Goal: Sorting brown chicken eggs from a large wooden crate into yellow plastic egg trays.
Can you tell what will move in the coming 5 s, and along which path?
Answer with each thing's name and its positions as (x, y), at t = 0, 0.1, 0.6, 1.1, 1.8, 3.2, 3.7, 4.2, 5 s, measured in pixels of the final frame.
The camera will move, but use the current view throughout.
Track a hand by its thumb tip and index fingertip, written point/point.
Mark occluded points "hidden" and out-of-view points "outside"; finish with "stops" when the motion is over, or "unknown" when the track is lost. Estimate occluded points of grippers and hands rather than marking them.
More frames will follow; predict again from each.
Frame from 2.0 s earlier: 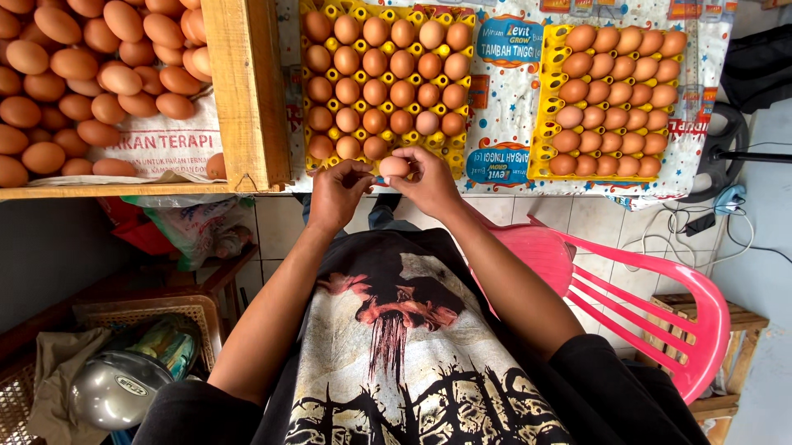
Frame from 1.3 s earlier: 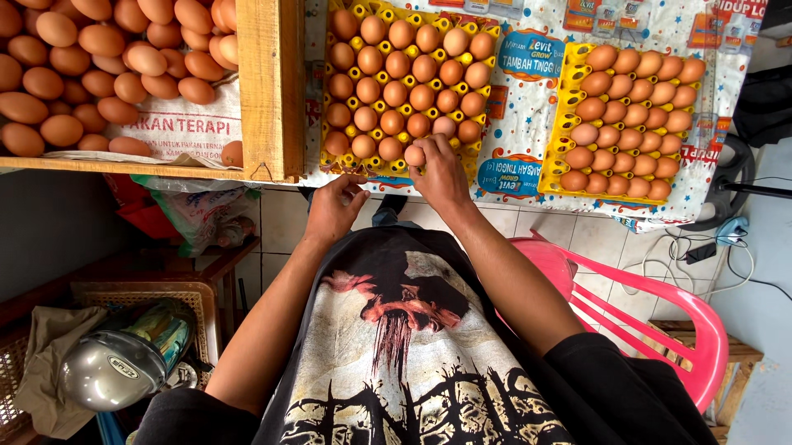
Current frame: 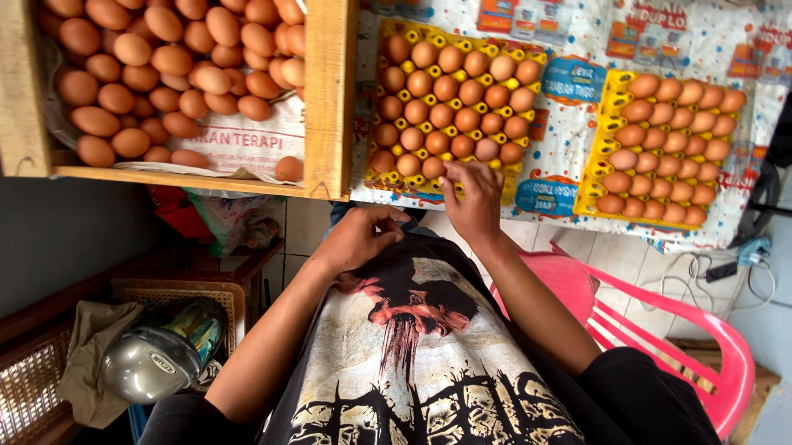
brown egg: (442, 170) (439, 170) (423, 170) stops
brown egg: hidden hidden hidden hidden hidden outside (313, 88) (400, 160) (468, 169)
left hand: (398, 233)/(407, 217) (387, 231)/(397, 215) (230, 128)/(224, 116) (259, 106)/(262, 98) (116, 26)/(108, 15) outside (318, 102)/(322, 68) (403, 183)/(409, 146) (395, 190)/(401, 177)
right hand: (445, 179)/(443, 163) (431, 173)/(418, 162) (281, 163)/(268, 159) (291, 155)/(272, 160) (284, 150)/(267, 153) (318, 139)/(313, 141) (352, 117)/(345, 99) (387, 147)/(389, 134) (456, 172)/(465, 151)

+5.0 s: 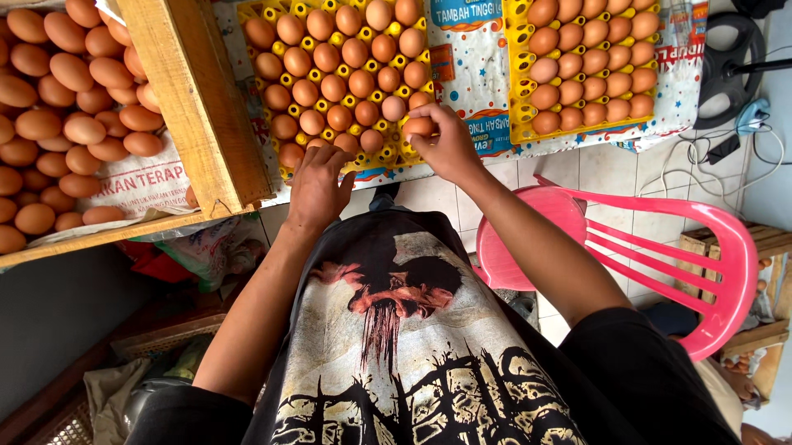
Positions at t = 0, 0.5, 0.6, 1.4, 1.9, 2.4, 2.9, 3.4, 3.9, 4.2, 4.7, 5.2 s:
brown egg: (418, 127) (398, 138) (397, 140) (395, 139) (394, 138) (381, 146) (365, 155) stops
left hand: (352, 175)/(352, 159) (350, 182)/(349, 166) (347, 183)/(346, 167) (343, 187)/(341, 171) (343, 189)/(340, 170) (332, 184)/(332, 174) (185, 205)/(174, 197) (135, 229)/(125, 219) (134, 147)/(126, 145) (138, 98)/(122, 84) (155, 85)/(144, 69) (128, 84)/(110, 69)
right hand: (409, 135)/(411, 109) (397, 149)/(392, 127) (397, 151)/(391, 127) (398, 150)/(391, 129) (398, 150)/(389, 127) (363, 146)/(358, 127) (224, 181)/(211, 172) (157, 215)/(157, 201) (159, 196)/(168, 190) (164, 192)/(179, 185) (165, 186)/(179, 181) (164, 185)/(180, 179)

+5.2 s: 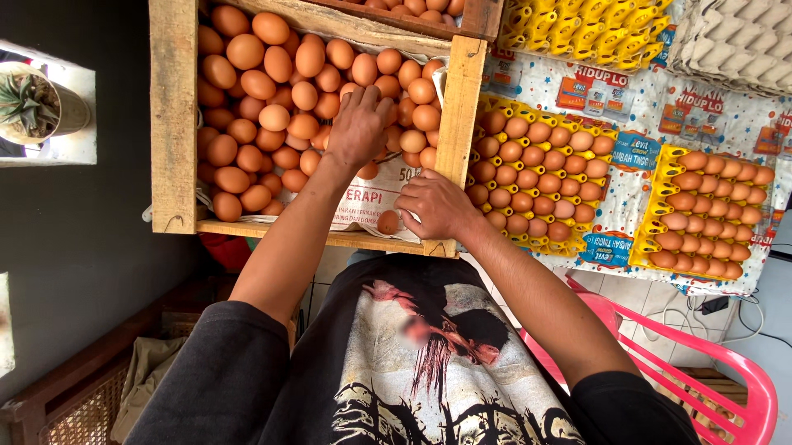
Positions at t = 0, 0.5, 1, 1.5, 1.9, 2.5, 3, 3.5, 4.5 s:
brown egg: hidden (382, 145) (442, 214) (515, 251) (536, 243) stops
left hand: (380, 124)/(382, 113) (390, 166)/(388, 133) (458, 231)/(469, 200) (514, 269)/(522, 258) (482, 254)/(488, 251) (448, 250)/(437, 218) (445, 249)/(427, 216) (452, 249)/(429, 216) (451, 258)/(424, 227)
right hand: (398, 212)/(408, 211) (392, 204)/(393, 201) (449, 218)/(449, 196) (511, 258)/(515, 239) (532, 257)/(549, 238) (532, 254)/(545, 234) (530, 255)/(541, 235) (531, 254)/(540, 235) (537, 261)/(550, 239)

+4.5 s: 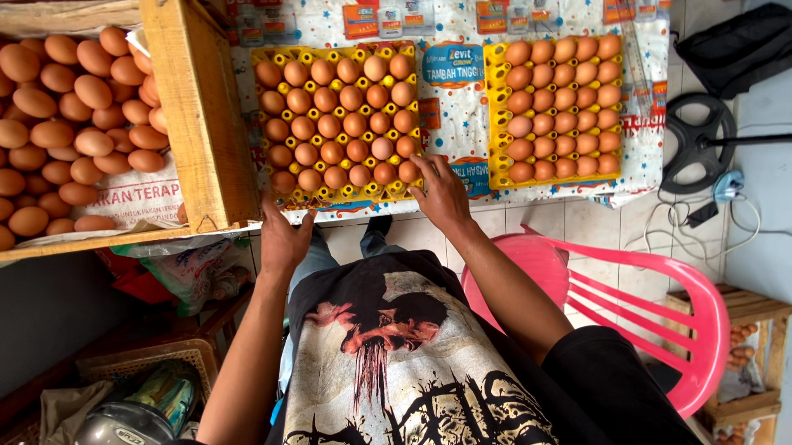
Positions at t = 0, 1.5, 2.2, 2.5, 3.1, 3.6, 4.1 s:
yellow plastic egg tray: (339, 124) (339, 124) (339, 124) (348, 119) (348, 114) (355, 116) (393, 116)
brown egg: (360, 176) (360, 176) (360, 176) (368, 172) (369, 169) (379, 172) (419, 174)
brown egg: (385, 173) (385, 173) (385, 173) (393, 170) (393, 167) (404, 169) (446, 168)
brown egg: (408, 172) (408, 172) (408, 172) (411, 176) (410, 173) (422, 176) (462, 175)
left hand: (312, 210)/(269, 183) (281, 172)/(256, 164) (276, 113)/(277, 127) (269, 99)/(274, 118) (270, 104)/(275, 116) (271, 134)/(278, 129) (298, 136)/(306, 136)
right hand: (412, 187)/(412, 157) (468, 186)/(463, 172) (427, 130)/(423, 117) (420, 116)/(418, 112) (421, 110)/(415, 114) (433, 104)/(425, 106) (473, 96)/(464, 99)

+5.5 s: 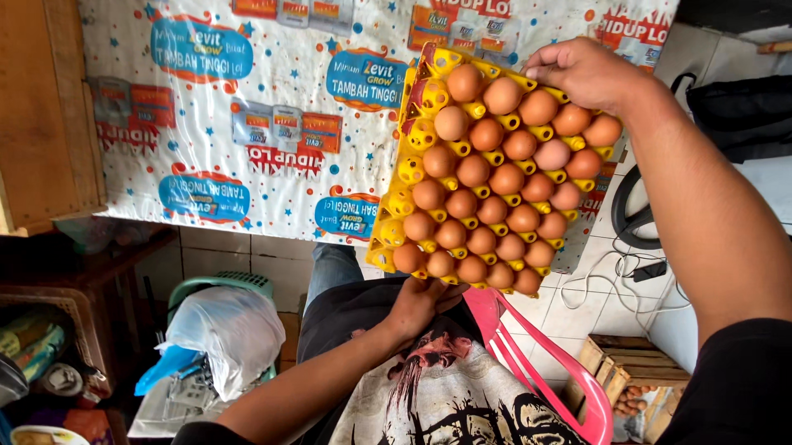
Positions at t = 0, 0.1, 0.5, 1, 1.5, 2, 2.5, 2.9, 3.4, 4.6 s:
brown egg: (566, 195) (572, 189) (572, 179) (569, 184) (568, 183) (567, 184) (567, 182) (570, 182) (576, 181) (550, 210)
brown egg: (584, 164) (588, 155) (586, 147) (583, 153) (581, 150) (580, 152) (579, 149) (581, 151) (585, 149) (554, 180)
brown egg: (603, 131) (605, 121) (600, 113) (597, 120) (594, 118) (591, 120) (589, 118) (592, 119) (596, 118) (565, 147)
left hand: (446, 277)/(458, 268) (455, 273)/(466, 264) (464, 268)/(470, 259) (459, 270)/(466, 261) (459, 268)/(467, 259) (456, 269)/(464, 261) (463, 265)/(464, 254) (433, 292)/(443, 281) (399, 182)/(401, 174) (408, 162)/(420, 164)
right hand: (525, 72)/(524, 80) (524, 69)/(520, 76) (518, 67)/(520, 77) (519, 72)/(519, 82) (516, 71)/(514, 83) (517, 72)/(514, 79) (513, 72)/(512, 83) (514, 74)/(514, 85) (517, 75)/(514, 84) (579, 189)/(572, 181)

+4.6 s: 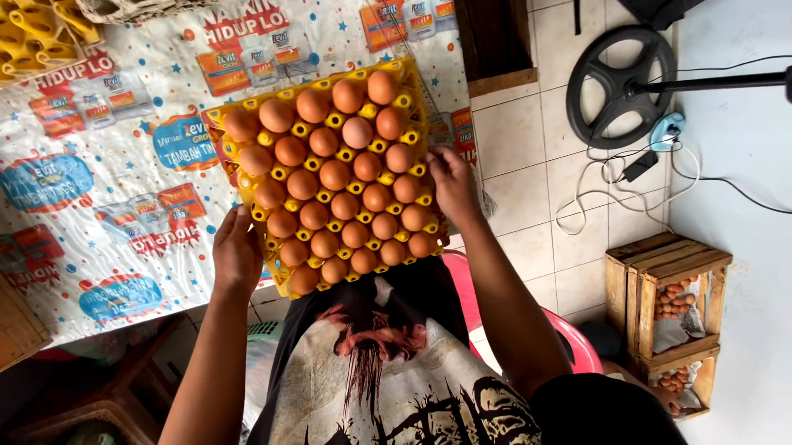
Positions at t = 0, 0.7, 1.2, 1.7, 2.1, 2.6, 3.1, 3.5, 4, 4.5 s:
yellow plastic egg tray: (334, 179) (326, 185) (312, 190) (313, 184) (318, 193) (320, 199) (324, 205) (332, 207) (327, 190) (328, 197)
brown egg: (406, 188) (401, 195) (388, 199) (386, 195) (391, 205) (392, 209) (389, 188) (393, 189) (389, 170) (388, 177)
brown egg: (398, 157) (392, 164) (378, 169) (378, 163) (382, 174) (382, 178) (381, 156) (387, 157) (382, 138) (382, 146)
brown egg: (391, 122) (384, 129) (367, 132) (367, 128) (374, 140) (373, 145) (374, 121) (380, 122) (374, 102) (377, 112)
left hand: (244, 207)/(260, 202) (235, 212)/(253, 210) (222, 216)/(241, 216) (224, 206)/(242, 207) (230, 215)/(249, 214) (231, 224)/(247, 220) (231, 225)/(249, 223) (238, 237)/(256, 235) (235, 218)/(255, 214) (234, 218)/(257, 216)
right hand: (430, 154)/(424, 147) (428, 156)/(418, 157) (414, 158)/(406, 160) (414, 157)/(404, 158) (419, 166)/(410, 166) (418, 171)/(409, 169) (421, 179)/(409, 178) (423, 180)/(411, 178) (419, 161)/(408, 160) (420, 168)/(410, 168)

